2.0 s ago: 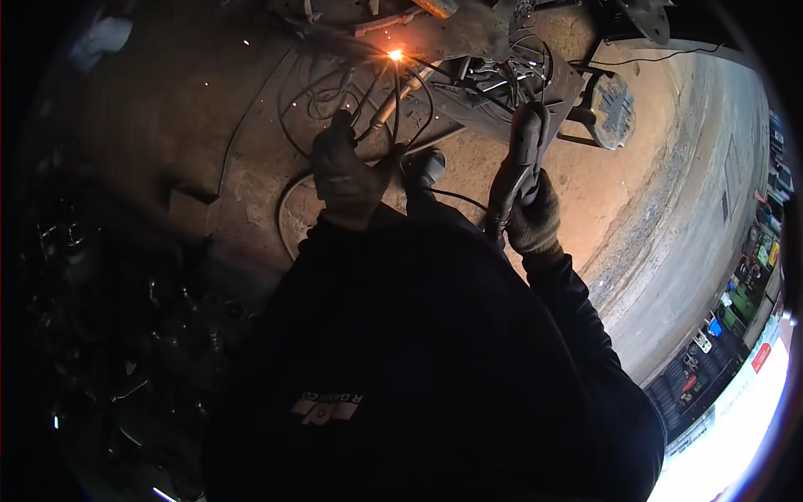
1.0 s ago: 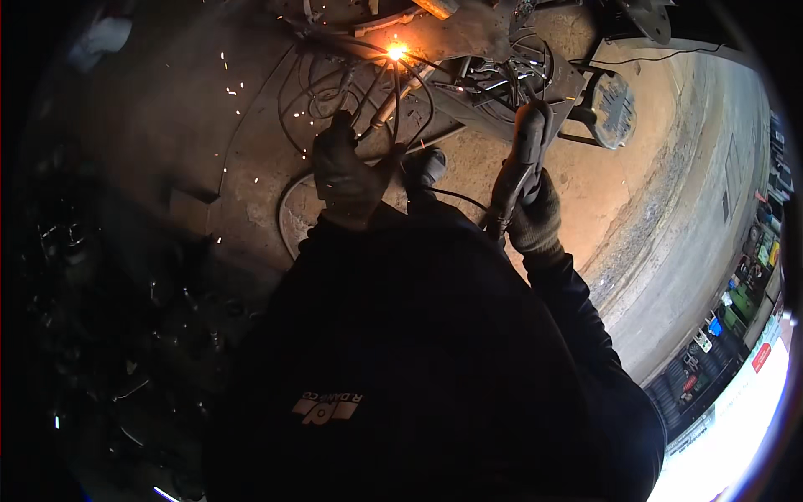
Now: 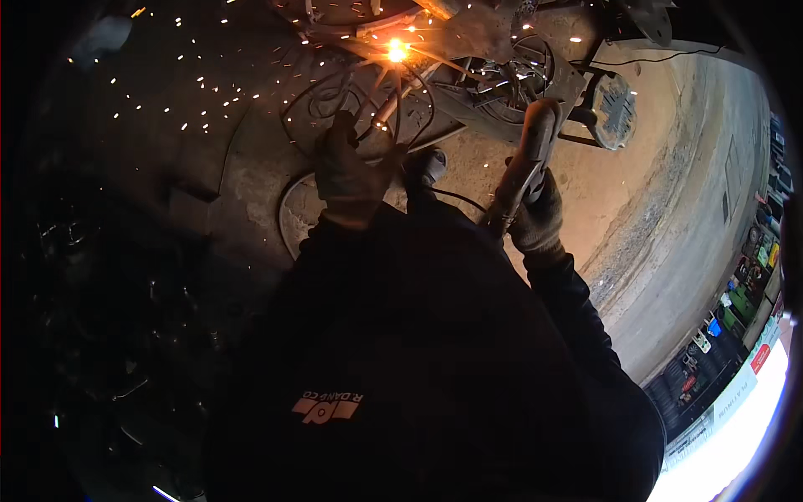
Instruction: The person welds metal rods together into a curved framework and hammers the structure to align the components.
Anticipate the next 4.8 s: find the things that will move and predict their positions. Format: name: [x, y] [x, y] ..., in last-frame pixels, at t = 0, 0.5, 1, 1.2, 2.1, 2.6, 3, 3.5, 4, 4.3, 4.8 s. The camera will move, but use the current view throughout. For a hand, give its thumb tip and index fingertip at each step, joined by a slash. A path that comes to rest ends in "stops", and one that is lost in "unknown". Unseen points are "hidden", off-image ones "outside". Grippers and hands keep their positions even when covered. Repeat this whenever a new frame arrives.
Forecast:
welding electrode holder: [529, 157] [519, 156] [516, 155] [530, 157] [513, 149] [518, 147] [513, 147] [510, 144] [589, 151] [696, 122] hidden
left hand: [398, 149]/[354, 111] [401, 151]/[346, 112] [400, 148]/[347, 113] [401, 148]/[347, 112] [399, 142]/[370, 110] [401, 150]/[347, 112] [398, 152]/[344, 113] [397, 147]/[340, 116] [400, 150]/[345, 113] [399, 148]/[350, 111] [393, 150]/[341, 110]
right hand: [499, 196]/[513, 161] [496, 199]/[509, 168] [495, 203]/[506, 169] [499, 199]/[512, 164] [493, 193]/[505, 169] [496, 186]/[508, 159] [490, 192]/[504, 165] [490, 191]/[501, 161] [565, 177]/[559, 140] [692, 138]/[676, 108] unknown

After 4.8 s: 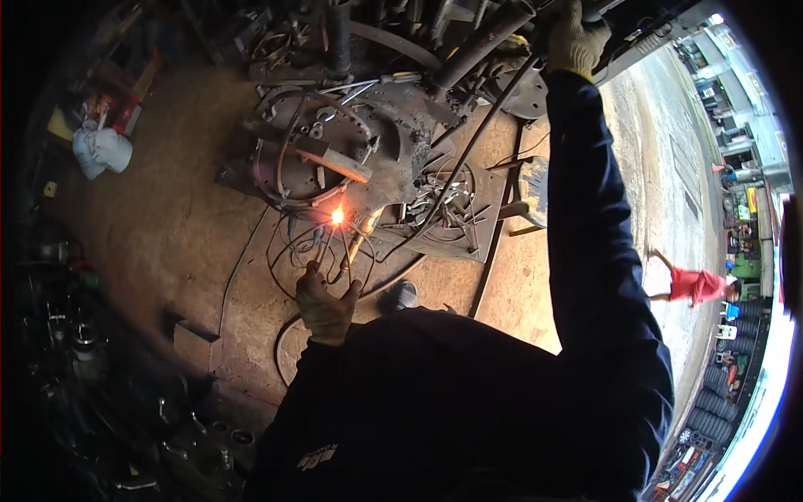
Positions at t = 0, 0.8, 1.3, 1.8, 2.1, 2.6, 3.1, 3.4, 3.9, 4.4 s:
curved metal rod framework: [321, 251] [294, 257] [222, 262] [149, 279] [141, 240] [124, 181] [133, 117] [143, 79] [162, 68] [199, 61]
welding electrode holder: [580, 15] [522, 41] [503, 50] stops
left hand: [354, 285]/[311, 261] [332, 288]/[281, 271] [265, 292]/[206, 284] [171, 300]/[137, 288] [159, 268]/[125, 253] [137, 201]/[110, 193] [136, 134]/[121, 123] [145, 96]/[133, 82] [160, 82]/[154, 65] [187, 73]/[196, 46]
right hand: outside/[579, 5] [523, 31]/[548, 33] [462, 146]/[476, 135] [283, 294]/[291, 273] [273, 293]/[284, 281] [171, 185]/[180, 175] [181, 132]/[196, 130] [194, 121]/[209, 122] [222, 137]/[231, 146] [177, 221]/[171, 229]

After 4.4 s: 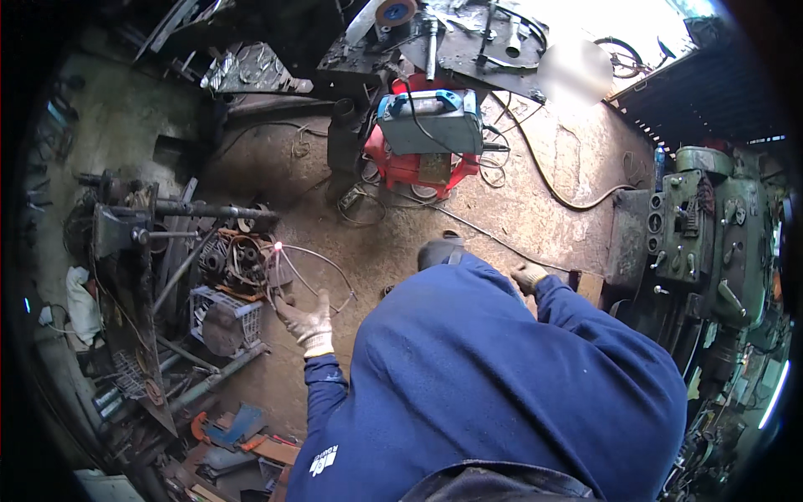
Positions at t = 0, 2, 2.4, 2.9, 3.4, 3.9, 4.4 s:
curved metal rod framework: [305, 276] [239, 260] [183, 284] [140, 280] [128, 274] stops
metal-handled hammer: [514, 35] [469, 44] [479, 6] [217, 98] [145, 184] [128, 209] [116, 204]
left hand: [324, 295]/[276, 294] [278, 274]/[237, 281] [218, 278]/[180, 309] [163, 279]/[138, 300] [149, 265]/[124, 291] stops
right hand: [508, 272]/[516, 282] [448, 71]/[447, 67] [396, 42]/[381, 52] [190, 170]/[189, 152] [141, 231]/[145, 210] [120, 243]/[124, 227] [110, 244]/[112, 226]

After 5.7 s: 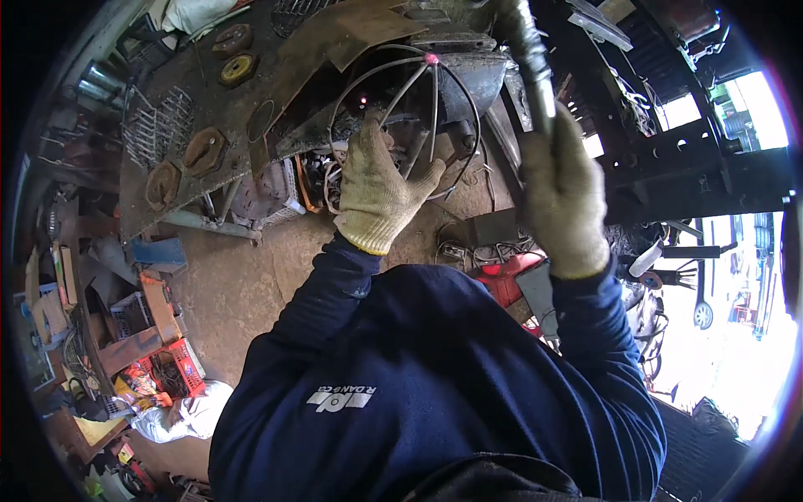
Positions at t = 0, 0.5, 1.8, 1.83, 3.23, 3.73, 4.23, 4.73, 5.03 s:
metal-handled hammer: [532, 63] [478, 92] [520, 59] [533, 60] [508, 77] [503, 74] [500, 72] [528, 64] [498, 69]
right hand: [515, 133]/[525, 109] [496, 147]/[511, 126] [515, 127]/[526, 107] [523, 124]/[534, 104] [510, 138]/[520, 118] [507, 137]/[518, 118] [506, 136]/[520, 116] [506, 125]/[525, 111] [501, 131]/[519, 117]

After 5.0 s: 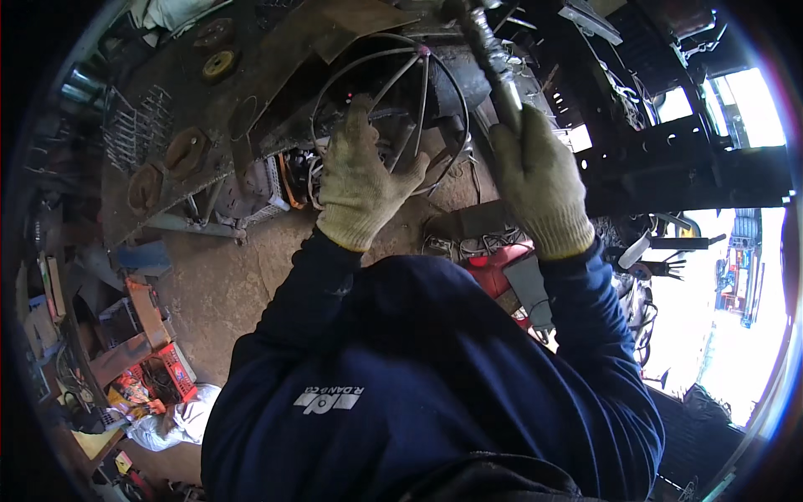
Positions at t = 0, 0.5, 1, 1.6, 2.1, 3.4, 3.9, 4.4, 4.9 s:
curved metal rod framework: [390, 110] [391, 113] [397, 112] [396, 137] [477, 224] [634, 369] [636, 357] [633, 362] [647, 356]
metal-handled hammer: [496, 65] [539, 62] [475, 92] [554, 194] [505, 320] [573, 394] [611, 355] [620, 340] [624, 351]
left hand: [424, 156]/[366, 95] [419, 157]/[364, 97] [423, 159]/[368, 99] [411, 214]/[366, 142] [448, 293]/[456, 226] [602, 385]/[640, 368] [612, 379]/[640, 362] [611, 385]/[636, 368] [625, 379]/[650, 366]
right hand: [498, 129]/[516, 114] [511, 123]/[527, 113] [492, 140]/[510, 132] [527, 230]/[524, 224] [484, 332]/[481, 335] [559, 403]/[563, 401] [605, 371]/[613, 362] [617, 351]/[622, 341] [631, 377]/[633, 365]

